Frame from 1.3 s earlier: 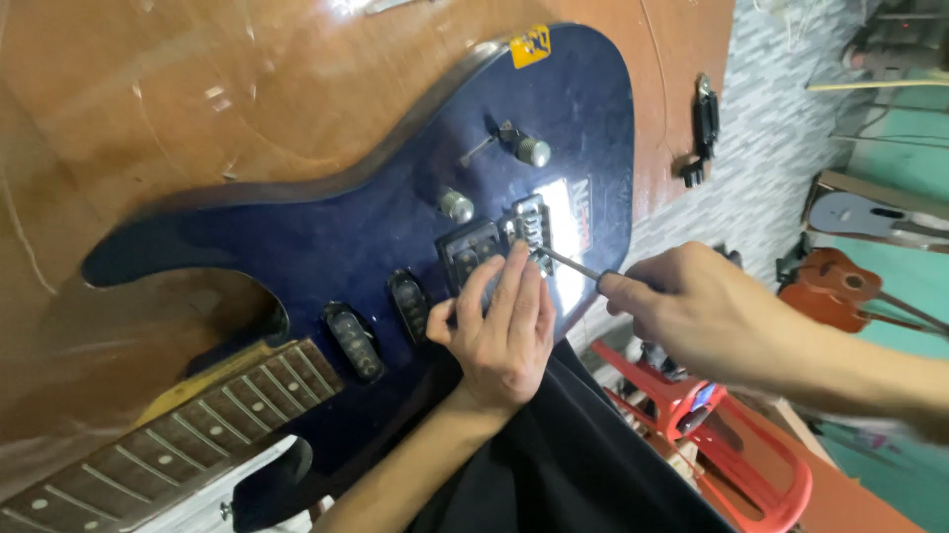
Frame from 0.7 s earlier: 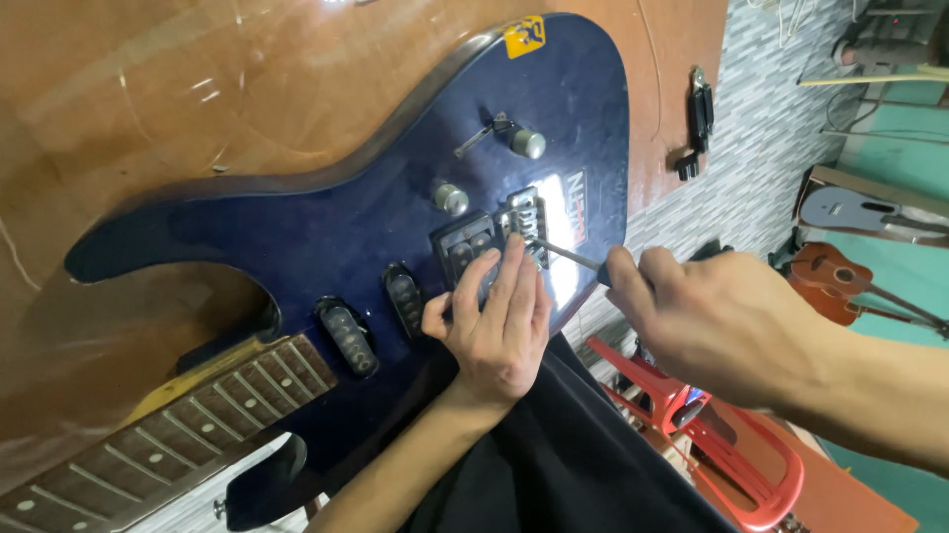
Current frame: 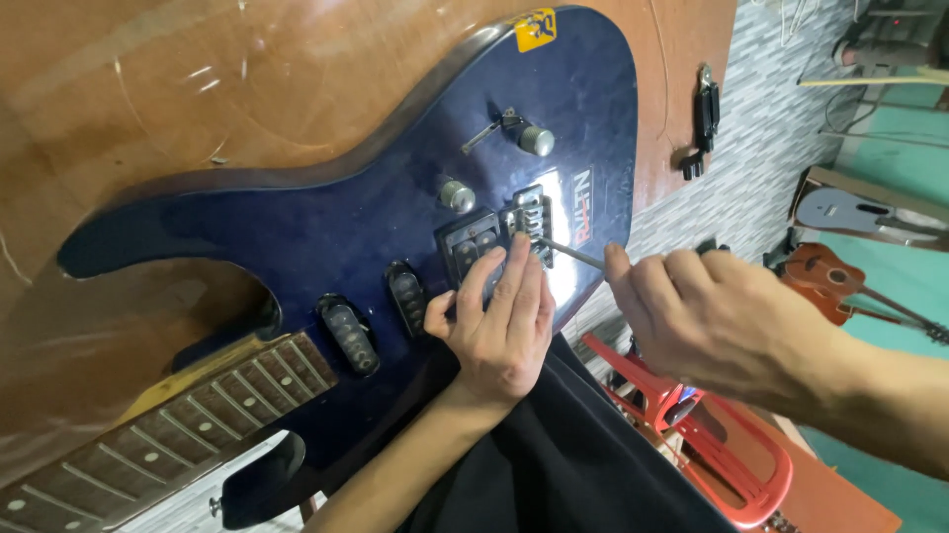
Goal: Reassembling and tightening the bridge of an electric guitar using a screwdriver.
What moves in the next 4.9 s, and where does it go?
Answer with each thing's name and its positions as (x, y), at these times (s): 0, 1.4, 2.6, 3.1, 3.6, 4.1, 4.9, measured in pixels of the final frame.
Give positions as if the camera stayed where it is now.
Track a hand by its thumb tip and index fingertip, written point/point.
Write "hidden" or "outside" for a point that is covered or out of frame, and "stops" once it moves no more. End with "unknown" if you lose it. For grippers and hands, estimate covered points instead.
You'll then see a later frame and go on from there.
black-handled screwdriver: (602, 266) (647, 243) (636, 151) (642, 166) stops
small metal screw: hidden hidden hidden hidden hidden (618, 205) (592, 191)
left hand: (534, 260)/(539, 260) (568, 269)/(548, 246) (573, 215)/(576, 210) (555, 214)/(562, 213) (558, 219)/(562, 207) (573, 216)/(566, 211) (545, 199)/(550, 209)
right hand: (651, 280)/(611, 248) (694, 260)/(656, 261) (700, 115)/(711, 99) outside (644, 166)/(640, 165) (580, 215)/(578, 206) (564, 207)/(569, 209)

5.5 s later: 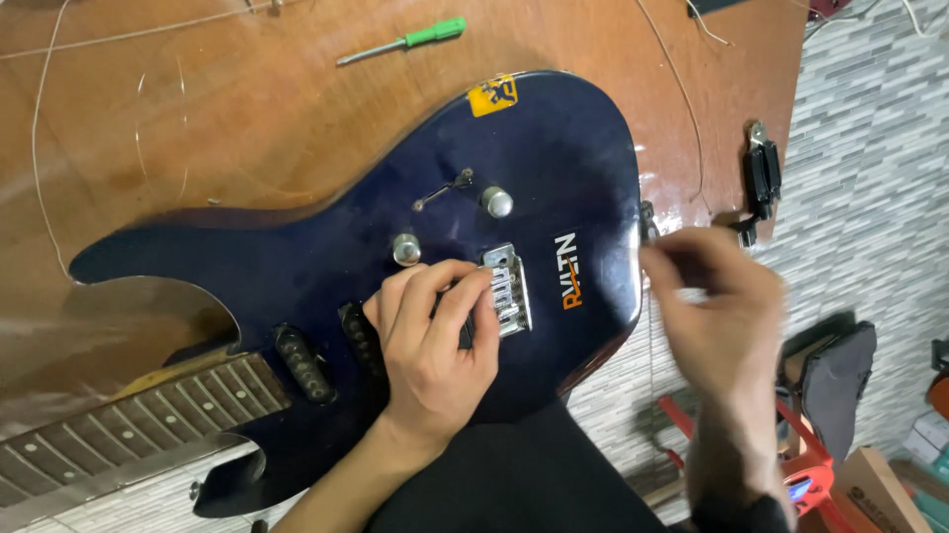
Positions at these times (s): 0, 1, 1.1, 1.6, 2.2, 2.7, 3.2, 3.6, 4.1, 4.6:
black-handled screwdriver: (648, 222) (625, 304) (623, 301) (621, 311) (600, 320) (582, 328) (576, 331) (607, 320) (601, 318) (578, 320)
small metal screw: (515, 268) (515, 268) (515, 268) (498, 276) (491, 283) (475, 293) (459, 294) (491, 283) (487, 283) (466, 283)
left hand: (482, 281)/(489, 277) (474, 276)/(486, 285) (470, 279)/(487, 289) (463, 279)/(473, 289) (463, 280)/(475, 291) (455, 280)/(471, 296) (446, 277)/(465, 297) (455, 277)/(477, 271) (457, 274)/(474, 278) (453, 272)/(469, 276)
right hand: (643, 255)/(647, 253) (678, 325)/(658, 298) (677, 324)/(656, 291) (705, 340)/(658, 289) (647, 357)/(664, 327) (607, 345)/(618, 332) (616, 360)/(593, 345) (604, 334)/(637, 318) (610, 289)/(628, 360) (604, 343)/(607, 326)

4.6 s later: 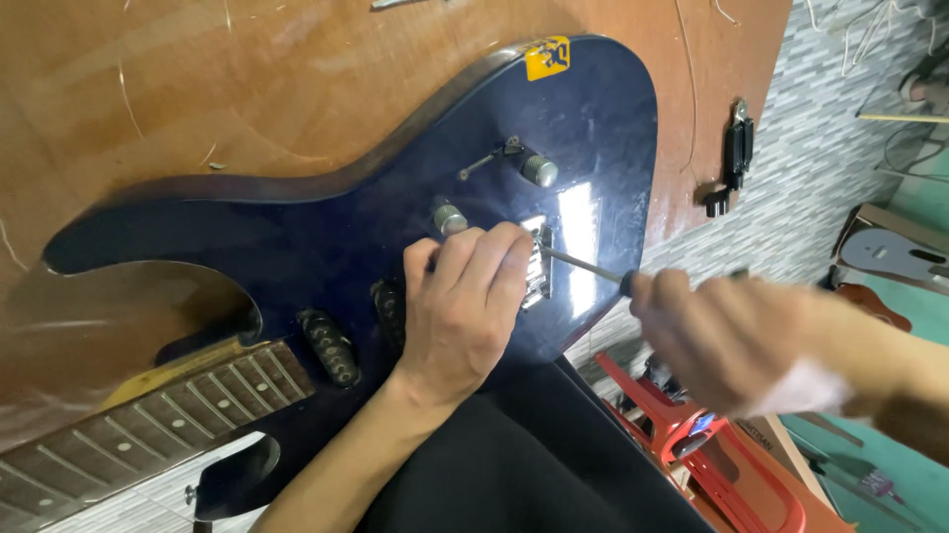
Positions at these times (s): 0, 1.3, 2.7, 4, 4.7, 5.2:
black-handled screwdriver: (629, 283) (642, 277) (613, 274) (647, 286) (646, 294) (636, 305)
small metal screw: (543, 249) (570, 232) (569, 249) (575, 245) (559, 248) (559, 246)
left hand: (510, 238)/(528, 242) (563, 258)/(543, 249) (550, 242)/(545, 262) (585, 275)/(540, 263) (576, 285)/(531, 270) (573, 279)/(534, 267)
right hand: (651, 303)/(654, 286) (649, 306)/(683, 305) (692, 299)/(652, 291) (655, 327)/(656, 267) (636, 320)/(650, 290) (641, 299)/(664, 349)

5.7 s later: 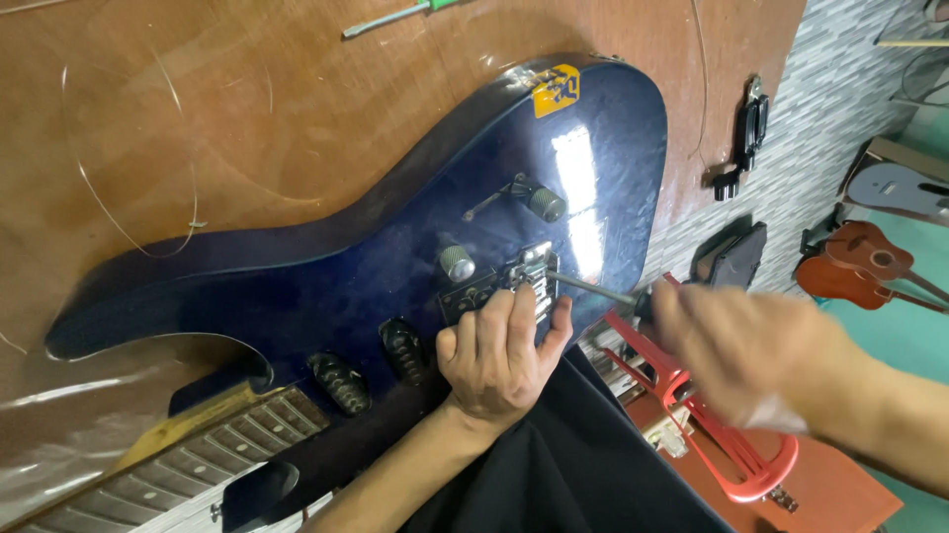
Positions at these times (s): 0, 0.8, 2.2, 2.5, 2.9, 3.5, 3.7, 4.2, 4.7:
black-handled screwdriver: (641, 303) (641, 297) (641, 305) (597, 304) (644, 315) (638, 313) (649, 318) (633, 319) (620, 302)
small metal screw: (549, 272) (541, 274) (548, 270) (537, 277) (553, 287) (556, 279) (564, 287) (556, 288) (532, 273)
left hand: (565, 298)/(526, 289) (560, 301)/(519, 291) (547, 313)/(537, 263) (532, 332)/(531, 269) (529, 292)/(550, 289) (532, 275)/(548, 290) (516, 279)/(542, 295) (531, 326)/(531, 299) (568, 332)/(517, 296)
right hand: (665, 313)/(654, 308) (639, 316)/(649, 313) (638, 306)/(672, 365) (642, 370)/(612, 297) (670, 339)/(705, 308) (671, 357)/(696, 357) (653, 405)/(701, 299) (668, 357)/(679, 330) (647, 353)/(668, 332)

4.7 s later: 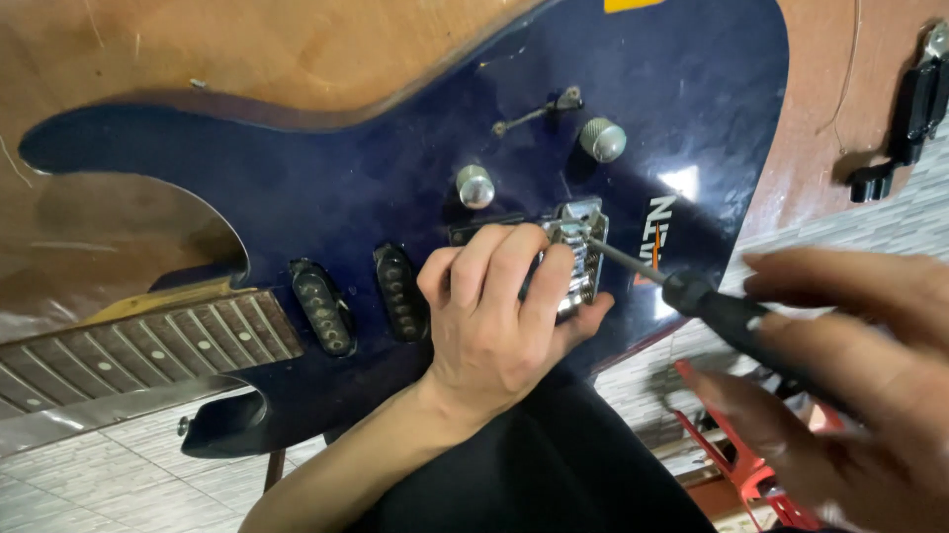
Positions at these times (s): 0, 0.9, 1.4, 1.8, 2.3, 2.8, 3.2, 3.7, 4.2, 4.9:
black-handled screwdriver: (691, 295) (667, 367) (722, 320) (736, 310) (735, 322) (740, 314) (724, 304) (726, 301) (730, 313) (726, 294)
small metal screw: (586, 237) (600, 241) (607, 235) (615, 223) (632, 230) (621, 238) (605, 241) (600, 236) (619, 231) (603, 240)
left hand: (613, 305)/(561, 259) (626, 293)/(567, 254) (628, 292)/(577, 253) (600, 287)/(584, 244) (632, 301)/(587, 247) (613, 288)/(581, 253) (591, 287)/(582, 257) (598, 282)/(585, 260) (605, 302)/(592, 264) (590, 270)/(593, 263)
right hand: (715, 368)/(752, 346) (669, 424)/(718, 462) (799, 356)/(855, 396) (806, 329)/(858, 383) (770, 372)/(815, 419) (778, 378)/(847, 305) (726, 388)/(836, 313) (768, 358)/(787, 337) (774, 342)/(818, 357) (739, 318)/(788, 329)

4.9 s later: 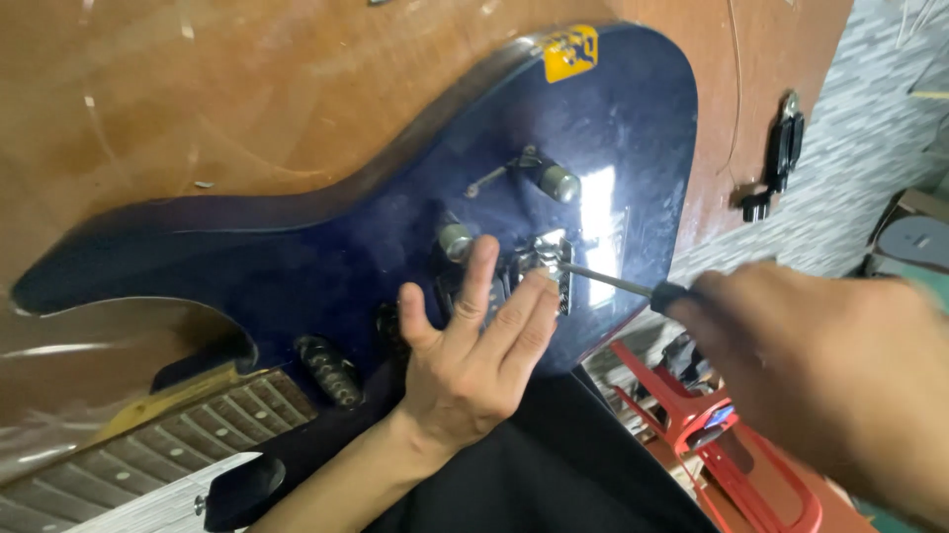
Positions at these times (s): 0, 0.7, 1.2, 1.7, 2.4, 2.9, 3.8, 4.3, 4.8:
black-handled screwdriver: (667, 299) (678, 307) (669, 309) (672, 304) (681, 317) (665, 311) (678, 307) (665, 309) (670, 318)
left hand: (554, 296)/(555, 289) (561, 291)/(559, 287) (549, 278)/(552, 291) (556, 273)/(558, 289) (553, 289)/(561, 294) (551, 294)/(560, 297) (550, 284)/(559, 293) (548, 293)/(554, 296) (548, 285)/(551, 296)
right hand: (680, 318)/(718, 322) (708, 313)/(730, 348) (750, 423)/(725, 339) (734, 459)/(722, 311) (674, 340)/(698, 375) (681, 321)/(704, 312) (681, 299)/(719, 371) (695, 320)/(682, 292) (692, 383)/(694, 304)

